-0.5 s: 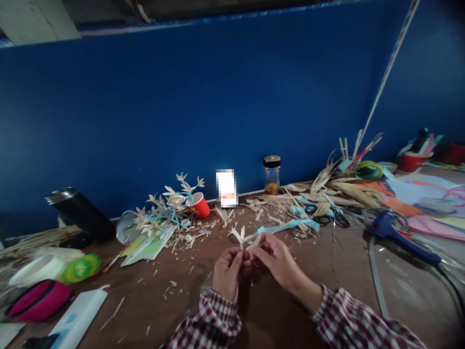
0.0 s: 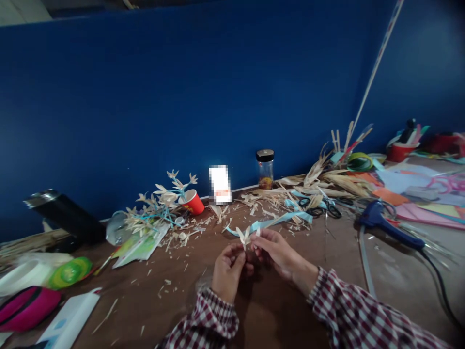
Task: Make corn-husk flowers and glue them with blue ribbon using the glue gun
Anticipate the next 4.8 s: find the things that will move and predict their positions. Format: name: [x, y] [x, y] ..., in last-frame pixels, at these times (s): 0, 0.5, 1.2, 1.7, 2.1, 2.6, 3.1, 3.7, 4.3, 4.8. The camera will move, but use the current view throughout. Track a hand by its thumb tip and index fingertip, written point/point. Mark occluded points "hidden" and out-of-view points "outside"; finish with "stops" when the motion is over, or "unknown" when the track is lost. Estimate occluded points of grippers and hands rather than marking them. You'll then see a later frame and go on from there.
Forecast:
right hand: [252, 237]/[254, 243] [252, 235]/[254, 239] [260, 233]/[261, 234] [249, 246]/[248, 248] [250, 245]/[250, 247] [250, 246]/[251, 248] [249, 245]/[250, 245] [244, 247]/[244, 247] stops

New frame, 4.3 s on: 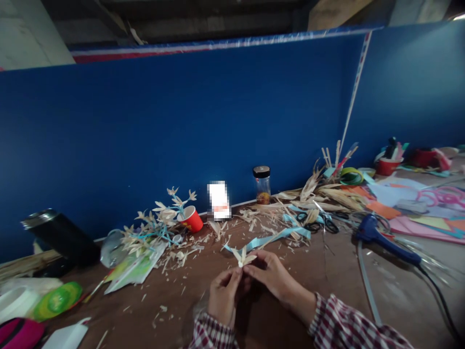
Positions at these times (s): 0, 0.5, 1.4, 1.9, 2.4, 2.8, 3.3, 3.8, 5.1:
left hand: [244, 268]/[244, 269] [244, 269]/[244, 269] [242, 269]/[242, 271] [243, 273]/[246, 276] [248, 277]/[244, 279] [244, 273]/[244, 277] [242, 270]/[245, 273] [247, 273]/[249, 276] [248, 274]/[248, 280]
right hand: [246, 267]/[245, 268] [246, 269]/[244, 269] [246, 268]/[245, 268] [248, 274]/[248, 272] [250, 277]/[249, 270] [247, 271]/[250, 267] [246, 273]/[243, 270] [251, 265]/[247, 271] [250, 270]/[248, 271]

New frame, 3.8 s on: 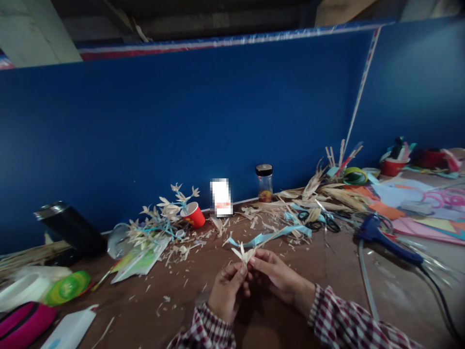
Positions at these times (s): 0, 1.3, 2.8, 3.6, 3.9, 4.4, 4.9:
corn-husk flower: [244, 256] [242, 259] [249, 265] [250, 265] [249, 260] [245, 257] [244, 256]
left hand: [248, 267]/[249, 271] [248, 268]/[248, 274] [251, 273]/[250, 281] [253, 276]/[250, 285] [251, 271]/[252, 279] [247, 268]/[250, 276] [246, 267]/[249, 273]
right hand: [251, 259]/[247, 265] [250, 264]/[249, 265] [252, 274]/[251, 272] [256, 273]/[252, 274] [255, 266]/[251, 269] [252, 264]/[249, 265] [251, 264]/[249, 265]

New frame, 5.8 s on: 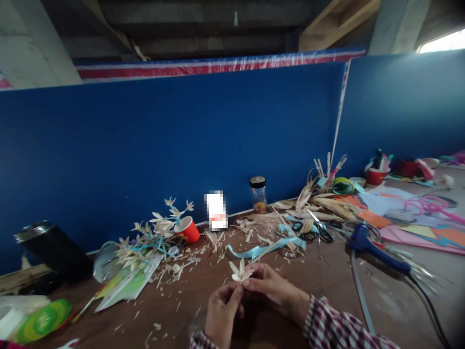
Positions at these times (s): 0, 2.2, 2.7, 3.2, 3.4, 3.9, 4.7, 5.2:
corn-husk flower: [240, 273] [156, 311] [214, 279] [229, 260] [236, 265] [231, 268] [235, 264] [238, 274]
left hand: [243, 286]/[244, 292] [163, 331]/[166, 324] [221, 297]/[219, 291] [235, 274]/[234, 274] [243, 280]/[240, 278] [238, 285]/[237, 285] [236, 282]/[240, 293] [237, 282]/[237, 292]

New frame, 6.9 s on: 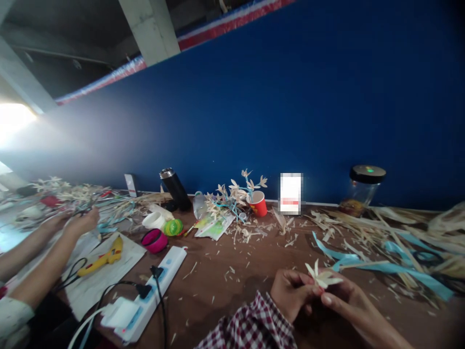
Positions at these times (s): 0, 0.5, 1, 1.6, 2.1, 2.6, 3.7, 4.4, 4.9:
corn-husk flower: [320, 277] [317, 272] [304, 269] [307, 260] [298, 258] stops
light blue ribbon strip: [379, 267] [379, 267] [379, 267] [379, 267] [379, 267] [363, 263] [421, 265] stops
left hand: [322, 287]/[314, 290] [322, 286]/[313, 288] [316, 282]/[312, 283] [313, 274]/[311, 274] [308, 274]/[306, 273] [303, 272]/[305, 275] [304, 272]/[304, 273] [301, 268]/[302, 270] [302, 269]/[302, 268]
right hand: [323, 294]/[311, 277] [329, 300]/[314, 280] [323, 303]/[313, 275] [316, 299]/[312, 276] [359, 283]/[344, 267] [387, 274]/[372, 269] [344, 263]/[345, 263] [331, 243]/[333, 245] [346, 239]/[347, 234]

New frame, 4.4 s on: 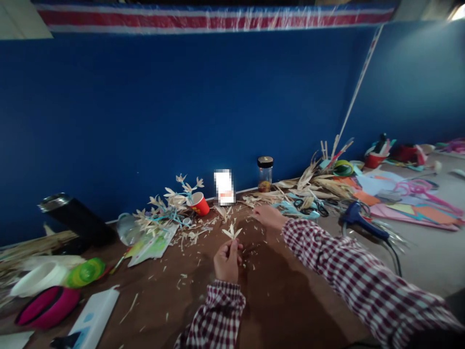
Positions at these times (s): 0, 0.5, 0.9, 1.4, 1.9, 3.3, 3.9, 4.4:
corn-husk flower: [232, 234] [233, 233] [233, 233] [233, 233] [233, 233] [223, 231] [227, 236] [230, 232]
right hand: [254, 215]/[256, 216] [261, 208]/[262, 205] [268, 210]/[266, 213] [265, 218]/[264, 219] [253, 227]/[253, 222] [250, 237]/[247, 241] [248, 240]/[243, 240] [244, 244]/[242, 248]

